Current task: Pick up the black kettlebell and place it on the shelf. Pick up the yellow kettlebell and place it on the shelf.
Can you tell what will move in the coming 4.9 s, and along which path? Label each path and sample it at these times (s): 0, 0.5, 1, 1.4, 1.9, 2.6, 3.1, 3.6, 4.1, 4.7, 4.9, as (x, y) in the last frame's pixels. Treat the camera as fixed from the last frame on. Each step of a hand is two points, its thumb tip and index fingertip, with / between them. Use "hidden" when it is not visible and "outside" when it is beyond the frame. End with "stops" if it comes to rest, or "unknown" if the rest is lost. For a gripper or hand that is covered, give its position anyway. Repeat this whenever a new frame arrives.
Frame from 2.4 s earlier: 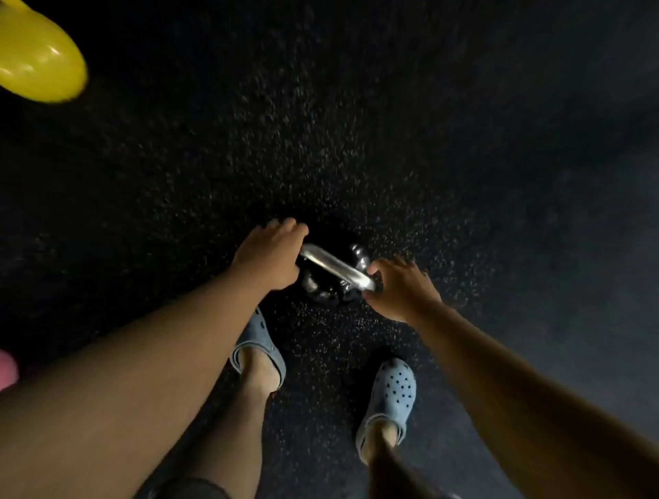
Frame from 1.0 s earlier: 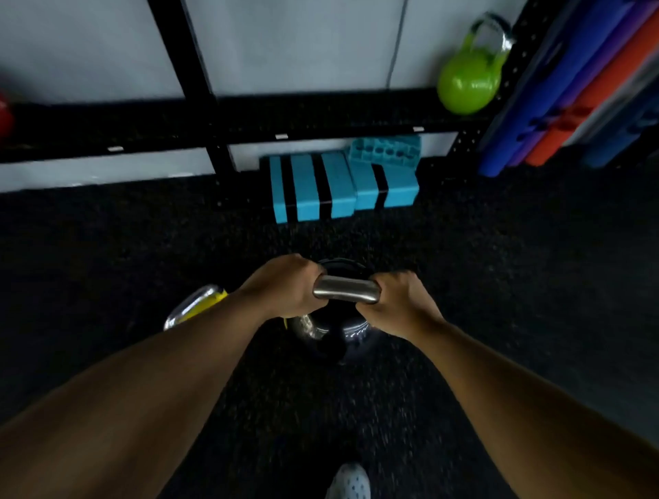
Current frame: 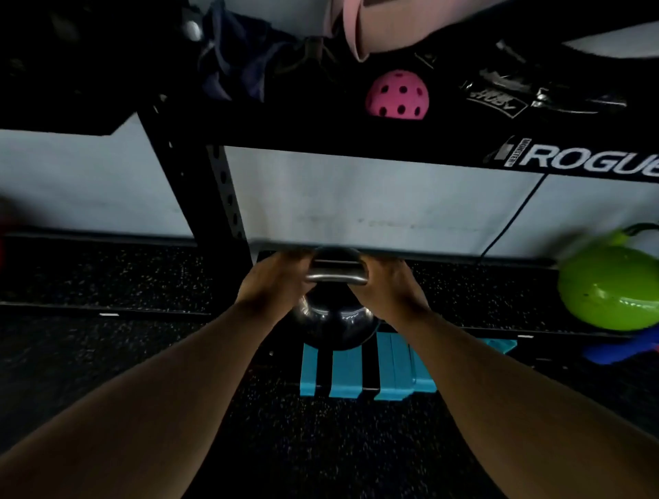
black kettlebell: (336, 307) (334, 285) (334, 282) (331, 276) stops
yellow kettlebell: outside outside outside outside outside outside outside (58, 420) (80, 276) (93, 255) (93, 255)
left hand: (316, 276)/(319, 258) (321, 246)/(319, 239) (321, 239)/(318, 227) (266, 278)/(262, 245) outside/(22, 495) outside outside outside (36, 262)/(39, 259) (84, 220)/(81, 213) (90, 218)/(95, 203)
right hand: (347, 275)/(345, 262) (355, 245)/(359, 239) (353, 241)/(357, 233) (282, 251)/(276, 227) (98, 427)/(96, 412) outside outside (41, 412)/(68, 401) (79, 260)/(98, 256) (125, 219)/(117, 212) (128, 217)/(121, 209)

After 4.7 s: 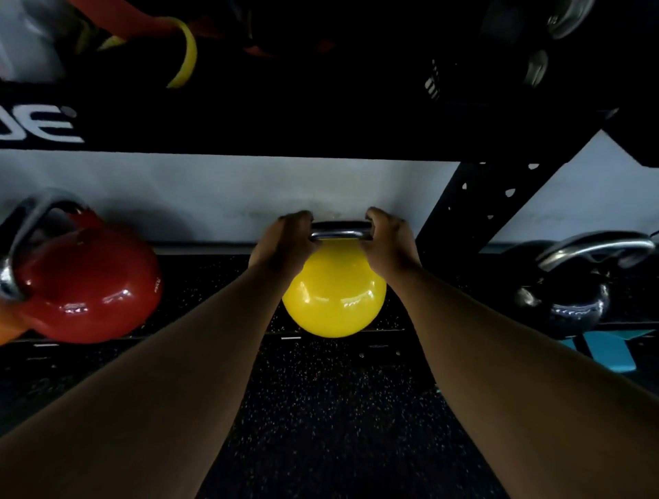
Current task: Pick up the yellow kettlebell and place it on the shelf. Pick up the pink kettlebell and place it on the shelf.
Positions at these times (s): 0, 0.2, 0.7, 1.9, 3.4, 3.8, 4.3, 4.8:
pink kettlebell: outside outside outside outside outside outside (215, 316) (234, 292)
left hand: (316, 245)/(311, 236) (316, 240)/(311, 221) (314, 250)/(305, 215) unknown
right hand: (367, 241)/(366, 234) (368, 239)/(366, 230) (343, 247)/(346, 215) unknown

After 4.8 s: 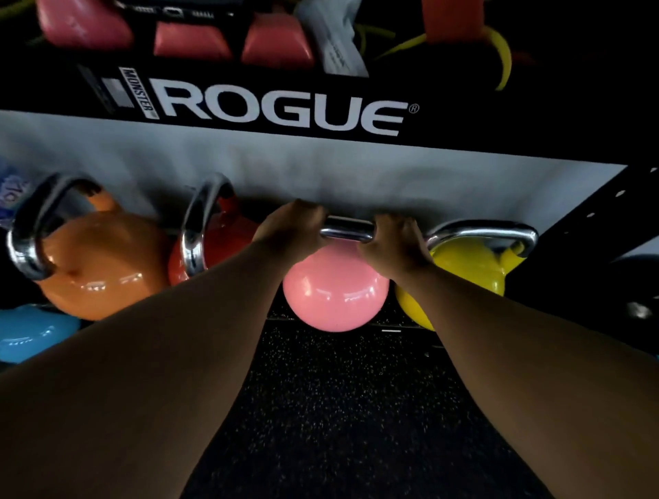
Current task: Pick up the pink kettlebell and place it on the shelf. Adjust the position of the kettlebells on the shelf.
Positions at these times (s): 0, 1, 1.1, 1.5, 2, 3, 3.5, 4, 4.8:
black kettlebell: (630, 300) (630, 300) (630, 300) (630, 300) (630, 300) (645, 313) (630, 298) (622, 295) (634, 297)
pink kettlebell: (336, 282) (329, 277) (320, 279) stops
left hand: (323, 234)/(321, 226) (328, 245)/(340, 206) (337, 248)/(349, 207) (475, 292)/(496, 264) outside outside outside outside outside
right hand: (365, 241)/(369, 231) (382, 243)/(382, 220) (409, 247)/(404, 222) (574, 287)/(562, 254) outside outside outside outside outside

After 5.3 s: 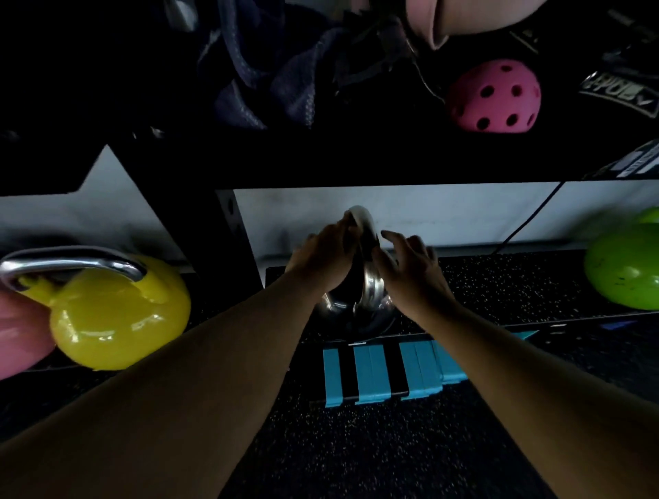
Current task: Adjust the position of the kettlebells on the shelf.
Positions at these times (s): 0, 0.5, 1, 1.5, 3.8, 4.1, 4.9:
yellow kettlebell: (119, 311) (119, 311) (119, 311) (110, 316) (87, 312) (71, 309) outside
pink kettlebell: (23, 331) (23, 331) (23, 331) (23, 331) (23, 331) (23, 331) (58, 320)
left hand: (358, 230)/(352, 212) (284, 302)/(295, 286) (19, 291)/(38, 264) (32, 258)/(47, 237) (89, 226)/(111, 223) (54, 238)/(73, 219) outside
right hand: (374, 248)/(379, 233) (334, 297)/(342, 278) (100, 294)/(120, 282) (49, 264)/(96, 250) (64, 256)/(89, 234) (60, 257)/(84, 239) outside

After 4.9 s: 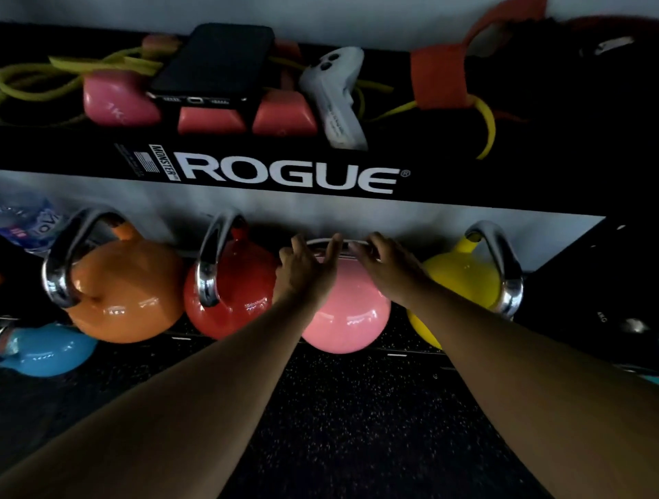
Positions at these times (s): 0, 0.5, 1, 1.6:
pink kettlebell: (346, 305) (359, 301) (349, 297) (344, 294)
left hand: (339, 238)/(307, 239) (353, 231)/(345, 239) (349, 215)/(346, 214) (345, 213)/(349, 215)
right hand: (352, 246)/(362, 249) (378, 247)/(376, 258) (377, 252)/(372, 238) (361, 248)/(364, 232)

